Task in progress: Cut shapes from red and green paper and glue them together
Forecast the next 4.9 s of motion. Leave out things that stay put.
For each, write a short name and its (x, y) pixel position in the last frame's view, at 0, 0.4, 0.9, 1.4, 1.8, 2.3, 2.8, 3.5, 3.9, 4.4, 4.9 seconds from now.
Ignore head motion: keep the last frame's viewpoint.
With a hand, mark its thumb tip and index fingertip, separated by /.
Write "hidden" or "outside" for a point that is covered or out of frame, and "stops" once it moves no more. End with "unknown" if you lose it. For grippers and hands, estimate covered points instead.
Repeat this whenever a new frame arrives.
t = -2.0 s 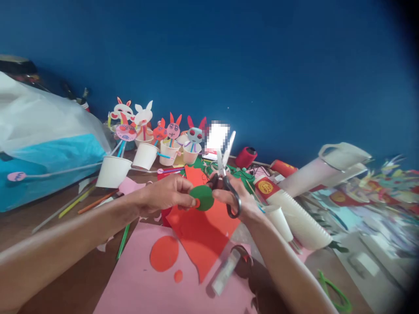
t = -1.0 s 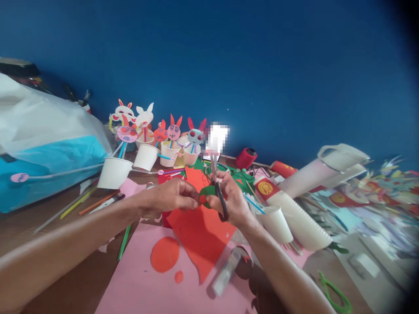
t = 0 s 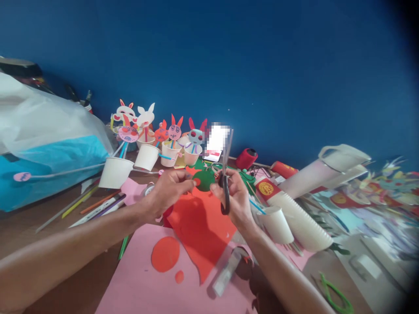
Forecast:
black-handled scissors: (225, 175) (205, 190) (204, 190) (205, 189) (204, 189) (205, 189) (205, 190) (206, 191) (205, 193) (207, 194) (242, 171)
rounded green paper piece: (205, 180) (188, 157) (188, 157) (199, 168) (199, 168) (200, 171) (202, 174) (202, 178) (202, 182) (202, 184) (198, 191)
small red paper template: (197, 182) (182, 160) (183, 160) (192, 173) (193, 173) (193, 174) (194, 177) (193, 179) (193, 182) (193, 184) (191, 188)
left hand: (196, 182)/(192, 189) (181, 162)/(176, 169) (183, 162)/(178, 169) (191, 174)/(192, 178) (192, 174)/(192, 178) (192, 175)/(192, 178) (192, 178)/(192, 181) (191, 180)/(190, 183) (192, 183)/(188, 188) (193, 185)/(192, 188) (192, 188)/(183, 192)
right hand: (211, 190)/(219, 177) (201, 208)/(203, 197) (200, 204)/(202, 196) (201, 202)/(201, 195) (201, 202)/(202, 196) (200, 203)/(202, 197) (202, 204)/(203, 197) (203, 208)/(203, 200) (203, 209)/(203, 202) (207, 214)/(206, 202) (235, 190)/(234, 179)

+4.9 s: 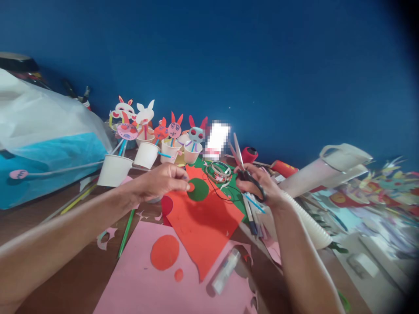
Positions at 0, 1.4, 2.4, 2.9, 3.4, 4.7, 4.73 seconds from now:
black-handled scissors: (242, 169) (211, 185) (223, 176) (208, 189) (207, 188) (203, 188) (203, 188)
rounded green paper piece: (198, 189) (207, 207) (201, 184) (188, 158) (191, 161) (201, 173) (201, 173)
small red paper template: (191, 187) (201, 200) (196, 180) (180, 155) (183, 159) (193, 175) (193, 175)
left hand: (192, 187)/(183, 190) (197, 202)/(196, 208) (197, 181)/(194, 187) (181, 158)/(178, 164) (185, 162)/(181, 167) (193, 177)/(195, 179) (193, 177)/(195, 180)
right hand: (235, 188)/(234, 177) (208, 201)/(208, 184) (211, 189)/(218, 173) (204, 206)/(204, 197) (203, 204)/(204, 196) (197, 200)/(201, 197) (197, 200)/(200, 197)

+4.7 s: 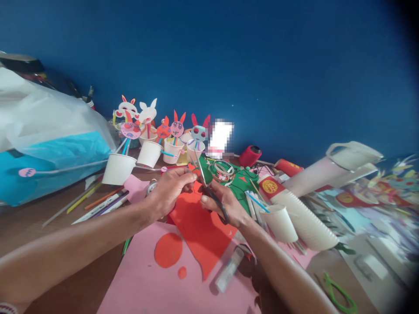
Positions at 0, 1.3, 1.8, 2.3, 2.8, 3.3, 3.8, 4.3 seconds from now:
black-handled scissors: (206, 187) (207, 188) (208, 189) (209, 190) (208, 191) (209, 192) (234, 203) (216, 181)
rounded green paper piece: (204, 172) (205, 175) (205, 177) (204, 179) (202, 182) (201, 183) (198, 181) (200, 212)
small red paper template: (196, 174) (196, 174) (197, 175) (196, 176) (195, 178) (195, 180) (193, 175) (198, 205)
left hand: (196, 176)/(198, 178) (197, 175)/(199, 180) (195, 176)/(196, 180) (196, 177)/(197, 179) (195, 180)/(198, 184) (196, 180)/(198, 183) (193, 177)/(192, 180) (197, 204)/(192, 209)
right hand: (200, 199)/(203, 196) (202, 198)/(204, 197) (203, 201)/(202, 197) (204, 203)/(203, 199) (205, 207)/(203, 201) (205, 207)/(204, 202) (238, 220)/(230, 205) (212, 197)/(212, 181)

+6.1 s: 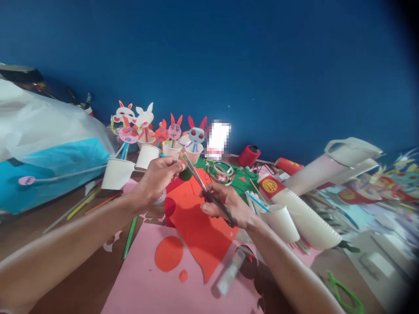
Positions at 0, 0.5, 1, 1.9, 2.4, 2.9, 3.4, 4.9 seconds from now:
black-handled scissors: (206, 191) (205, 191) (205, 189) (205, 189) (206, 189) (206, 190) (206, 192) (217, 196)
rounded green paper piece: (186, 172) (184, 164) (193, 169) (199, 177) (199, 178) (201, 180) (200, 183) (197, 184)
small red paper template: (183, 163) (179, 157) (190, 171) (194, 174) (194, 175) (195, 176) (195, 179) (195, 183)
left hand: (185, 165)/(185, 171) (180, 160)/(177, 166) (190, 172)/(191, 177) (194, 176)/(197, 177) (195, 176)/(197, 179) (194, 177)/(194, 181) (194, 181)/(195, 183) (195, 187)/(196, 190)
right hand: (203, 210)/(203, 199) (202, 207)/(204, 201) (199, 204)/(201, 197) (201, 202)/(201, 197) (201, 202)/(200, 197) (203, 204)/(202, 199) (202, 206)/(201, 199) (221, 217)/(219, 204)

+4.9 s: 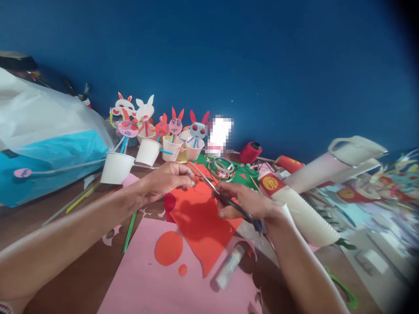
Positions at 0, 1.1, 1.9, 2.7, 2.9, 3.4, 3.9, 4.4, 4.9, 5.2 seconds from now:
black-handled scissors: (218, 192) (213, 185) (222, 176) (209, 186) stops
rounded green paper piece: (198, 180) (202, 204) (205, 193) (185, 157) (185, 157) (192, 157) (203, 176) (204, 180) (203, 185) (202, 189)
small red paper template: (196, 179) hidden (205, 192) (181, 152) (180, 152) (188, 161) (197, 174) stops
left hand: (196, 182)/(197, 185) (196, 202)/(194, 209) (206, 196)/(201, 203) (180, 158)/(179, 162) (180, 157)/(178, 161) (190, 164)/(188, 169) (196, 177)/(197, 180) (197, 179)/(197, 182) stops
right hand: (221, 213)/(219, 200) (207, 201)/(206, 185) (212, 193)/(212, 178) (206, 205)/(205, 196) (207, 204)/(207, 196) (206, 201)/(205, 194) (206, 199)/(204, 194) stops

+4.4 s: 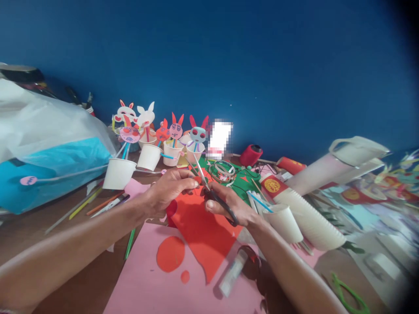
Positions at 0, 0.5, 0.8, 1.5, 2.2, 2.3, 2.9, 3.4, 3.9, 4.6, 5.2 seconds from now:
black-handled scissors: (209, 189) (209, 190) (208, 191) (225, 193) (207, 202) (208, 203) (212, 207) stops
rounded green paper piece: (205, 184) (204, 189) (204, 193) (201, 193) (201, 193) (201, 193) (201, 193) (201, 193) (201, 193) (201, 193) hidden
large red paper circle: (170, 254) (170, 254) (170, 254) (170, 254) (170, 254) (170, 254) (170, 254) (170, 254) (170, 254) (172, 260) (206, 187)
tiny green paper cutout: hidden hidden hidden hidden hidden hidden hidden (202, 191) (185, 224) (201, 199) (212, 182)
left hand: (198, 184)/(198, 187) (196, 184)/(197, 186) (195, 185)/(198, 186) (196, 177)/(193, 181) (196, 178)/(195, 183) (200, 185)/(199, 192) (200, 192)/(199, 200) (203, 193)/(202, 203) (192, 189)/(183, 196) (195, 187)/(184, 194) (201, 182)/(201, 185)
right hand: (206, 206)/(205, 199) (206, 206)/(206, 201) (207, 207)/(206, 202) (226, 208)/(222, 192) (219, 215)/(214, 198) (218, 215)/(212, 196) (217, 195)/(212, 194) (207, 189)/(204, 193) (192, 217)/(188, 222) (175, 256)/(175, 247) (213, 182)/(212, 184)

